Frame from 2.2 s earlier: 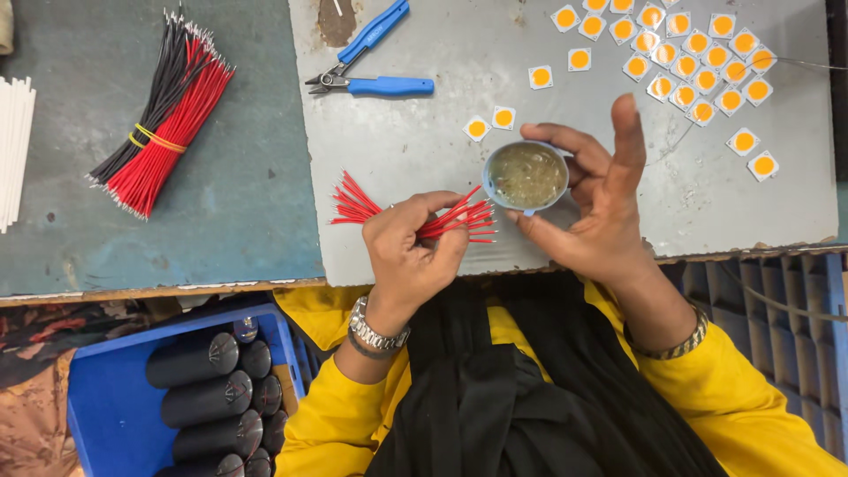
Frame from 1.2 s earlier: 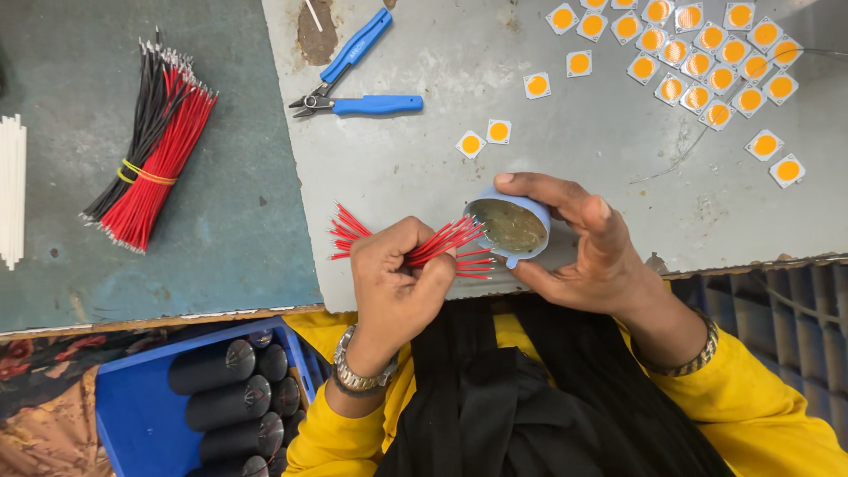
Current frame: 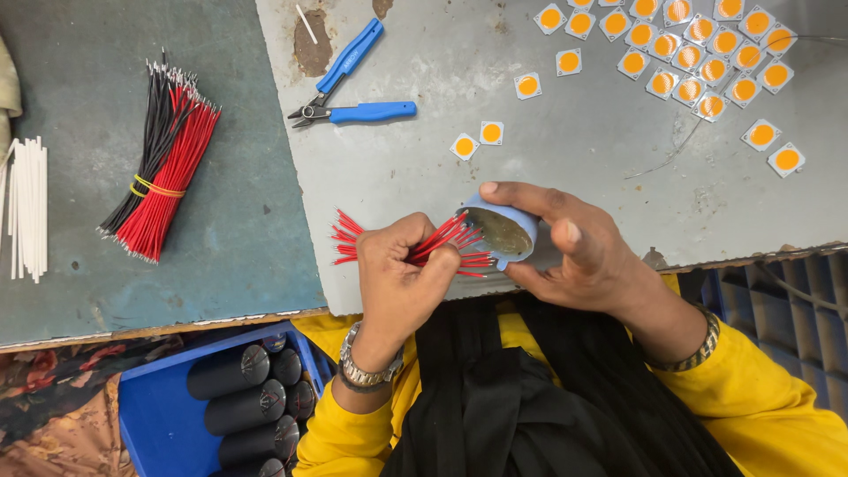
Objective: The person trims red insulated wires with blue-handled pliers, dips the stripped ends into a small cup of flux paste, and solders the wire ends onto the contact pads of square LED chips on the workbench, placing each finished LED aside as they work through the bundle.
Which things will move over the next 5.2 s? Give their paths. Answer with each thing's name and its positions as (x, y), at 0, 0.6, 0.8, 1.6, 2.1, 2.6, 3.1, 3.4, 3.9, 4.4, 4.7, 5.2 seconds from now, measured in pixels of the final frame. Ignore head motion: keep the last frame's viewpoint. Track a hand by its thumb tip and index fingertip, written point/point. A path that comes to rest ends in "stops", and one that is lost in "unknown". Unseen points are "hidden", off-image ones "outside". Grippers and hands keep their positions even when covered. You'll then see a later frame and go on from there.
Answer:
small blue flux cup: (498, 231) (495, 232) (494, 233) (502, 214) (502, 222) (497, 228) (502, 212) (501, 219) (498, 220) (509, 203) (503, 208) (498, 214)
left hand: (444, 249)/(426, 262) (446, 247)/(428, 261) (445, 247)/(429, 262) (441, 240)/(421, 261) (449, 235)/(436, 249) (450, 238)/(439, 249) (440, 238)/(434, 218) (440, 230)/(421, 208) (443, 231)/(425, 211) (440, 234)/(432, 233) (437, 234)/(421, 248) (441, 234)/(411, 252)
right hand: (499, 257)/(562, 228) (498, 256)/(556, 224) (495, 258)/(546, 226) (503, 239)/(576, 178) (504, 246)/(574, 194) (497, 253)/(562, 203) (503, 238)/(579, 176) (502, 245)/(578, 188) (499, 247)/(567, 189) (504, 229)/(592, 158) (502, 237)/(585, 169) (500, 239)/(572, 180)

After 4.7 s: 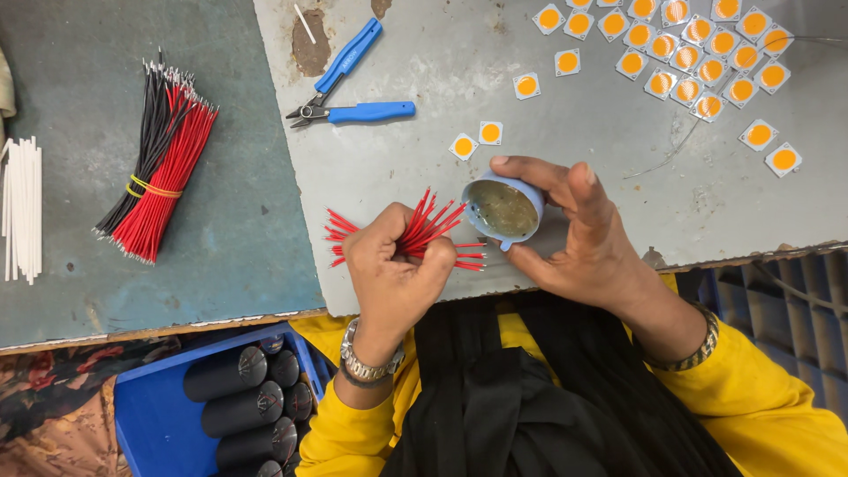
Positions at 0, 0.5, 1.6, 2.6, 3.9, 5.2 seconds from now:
left hand: (435, 234)/(419, 248) (440, 233)/(410, 252) (446, 229)/(426, 242) (451, 226)/(414, 248) (435, 237)/(415, 255) (446, 244)/(424, 258)
right hand: (501, 236)/(584, 168) (499, 239)/(571, 179) (501, 242)/(580, 186) (507, 228)/(592, 164) (500, 233)/(580, 168) (499, 236)/(570, 178)

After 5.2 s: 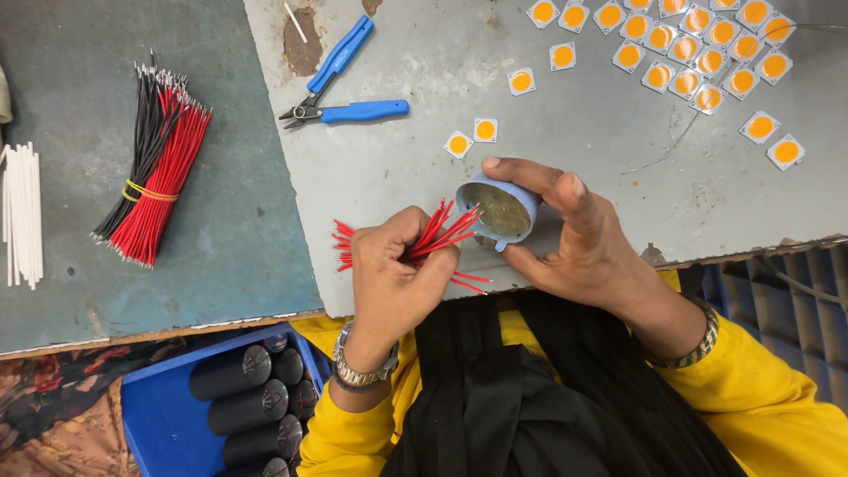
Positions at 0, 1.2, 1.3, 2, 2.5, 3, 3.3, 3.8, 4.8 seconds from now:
bunch of red wires: (409, 246) (403, 238) (404, 241) (395, 238) (394, 234) (405, 229) (410, 228) (418, 229) (428, 227)
small blue flux cup: (497, 209) (521, 191) (514, 197) (504, 222) (500, 225) (519, 190) (516, 191) (515, 200) (505, 205)
left hand: (445, 243)/(423, 258) (446, 220)/(403, 254) (446, 227)/(418, 255) (432, 241)/(435, 254) (425, 237)/(424, 257) (438, 216)/(447, 220) (447, 221)/(432, 237) (457, 220)/(431, 239) (463, 220)/(436, 240)
right hand: (498, 234)/(570, 176) (513, 223)/(644, 114) (507, 231)/(627, 132) (502, 244)/(603, 190) (507, 231)/(546, 253) (511, 220)/(625, 120) (508, 222)/(614, 121) (508, 226)/(609, 133) (503, 237)/(589, 145)

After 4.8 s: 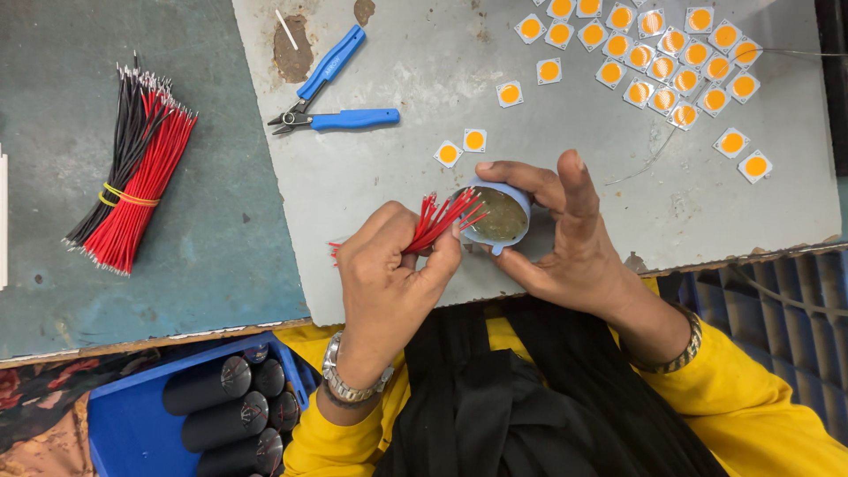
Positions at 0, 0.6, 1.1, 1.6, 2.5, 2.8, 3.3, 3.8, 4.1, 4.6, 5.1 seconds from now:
bunch of red wires: (416, 235) (276, 211) (332, 244) (343, 234) (381, 213) (431, 269) (449, 289) (451, 283) (450, 282) (431, 281) (438, 278)
small blue flux cup: (492, 213) (517, 186) hidden hidden (450, 19) stops
square LED chip: (448, 154) (448, 154) (448, 154) (448, 154) (468, 180) (516, 221) (539, 229) (531, 248) stops
square LED chip: (474, 140) (474, 140) (474, 140) (474, 140) (474, 140) (474, 140) (474, 140) (551, 189) stops
square LED chip: (510, 94) (510, 94) (510, 94) (534, 102) (580, 117) stops
left hand: (451, 228)/(424, 247) (334, 180)/(307, 210) (381, 227)/(370, 219) (396, 225)/(386, 215) (435, 234)/(427, 218) (486, 286)/(478, 270) (507, 300)/(501, 284) (501, 282)/(491, 289) (504, 276)/(494, 285) (497, 284)/(482, 288) (501, 303)/(486, 289)
right hand: (490, 244)/(573, 156) (514, 220)/(625, 83) (520, 125)/(504, 92) unknown

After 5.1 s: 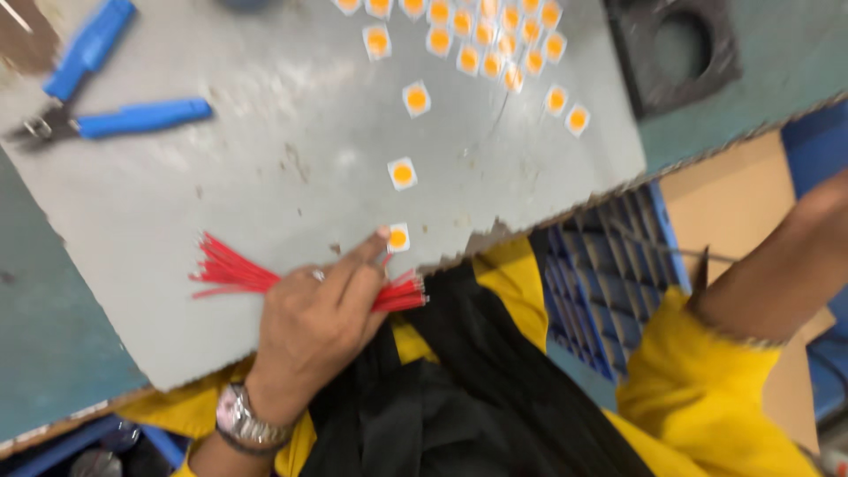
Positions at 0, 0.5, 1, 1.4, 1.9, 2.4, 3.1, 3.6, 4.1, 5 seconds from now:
bunch of red wires: (310, 288) (315, 282) (317, 281) (316, 281) (316, 281) (316, 279) (320, 282) (321, 285) (322, 282) (329, 280)
blue soldering iron: hidden (696, 166) (671, 169) (655, 175) (665, 169) (650, 173) (631, 189) (570, 242) (556, 260) (560, 236)
left hand: (386, 296)/(365, 287) (391, 291)/(368, 283) (396, 280)/(369, 283) (399, 276)/(367, 285) (396, 278)/(367, 286) (399, 277)/(367, 285) (387, 270)/(370, 280) (386, 265)/(375, 279) (385, 268)/(380, 270) (388, 266)/(381, 273)
right hand: outside/(845, 110) (688, 142)/(669, 155) (619, 150)/(622, 135) (601, 161)/(608, 142) (623, 149)/(628, 137) (601, 152)/(610, 141) (672, 180)/(664, 182) (545, 241)/(552, 218) (533, 268)/(532, 236) (560, 230)/(569, 206)

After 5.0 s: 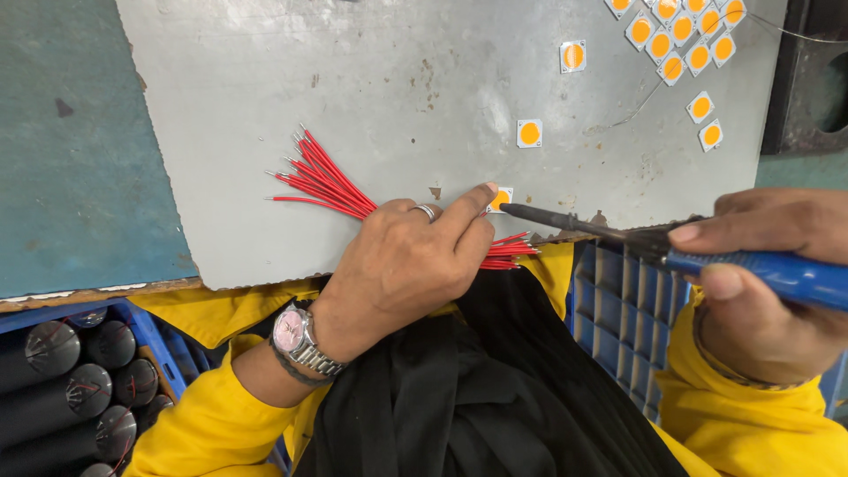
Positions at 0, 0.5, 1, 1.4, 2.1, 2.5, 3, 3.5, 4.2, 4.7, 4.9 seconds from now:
bunch of red wires: (398, 228) (399, 228) (399, 231) (398, 231) (398, 224) (363, 191) (376, 189) (390, 188) (392, 194) (389, 206) (391, 212)
square LED chip: (500, 200) (500, 200) (498, 201) (497, 203) (498, 200) (458, 79) (451, 69) (515, 148) stops
square LED chip: (530, 133) (530, 133) (530, 133) (530, 133) (530, 133) (530, 133) (523, 185) (522, 187) (516, 191) (508, 197) (507, 199)
blue soldering iron: (682, 257) (681, 257) (675, 293) (688, 269) (704, 177) (589, 123) (585, 154) (592, 154) (579, 155) (577, 166) (565, 157)
left hand: (463, 232)/(454, 236) (466, 235)/(456, 237) (464, 235)/(458, 238) (463, 232)/(452, 240) (463, 245)/(457, 235) (443, 181)/(432, 153) (459, 176)/(448, 160) (463, 207)/(456, 184) (461, 220)/(458, 207) (461, 248)/(457, 222) (461, 246)/(461, 225)
right hand: (696, 251)/(696, 228) (688, 257)/(687, 234) (644, 284)/(635, 255) (702, 271)/(694, 242) (729, 205)/(744, 164) (554, 158)/(575, 133) (508, 175)/(570, 148) (514, 184)/(577, 157) (515, 195)/(564, 163) (515, 197)/(559, 167) (513, 203)/(552, 172)

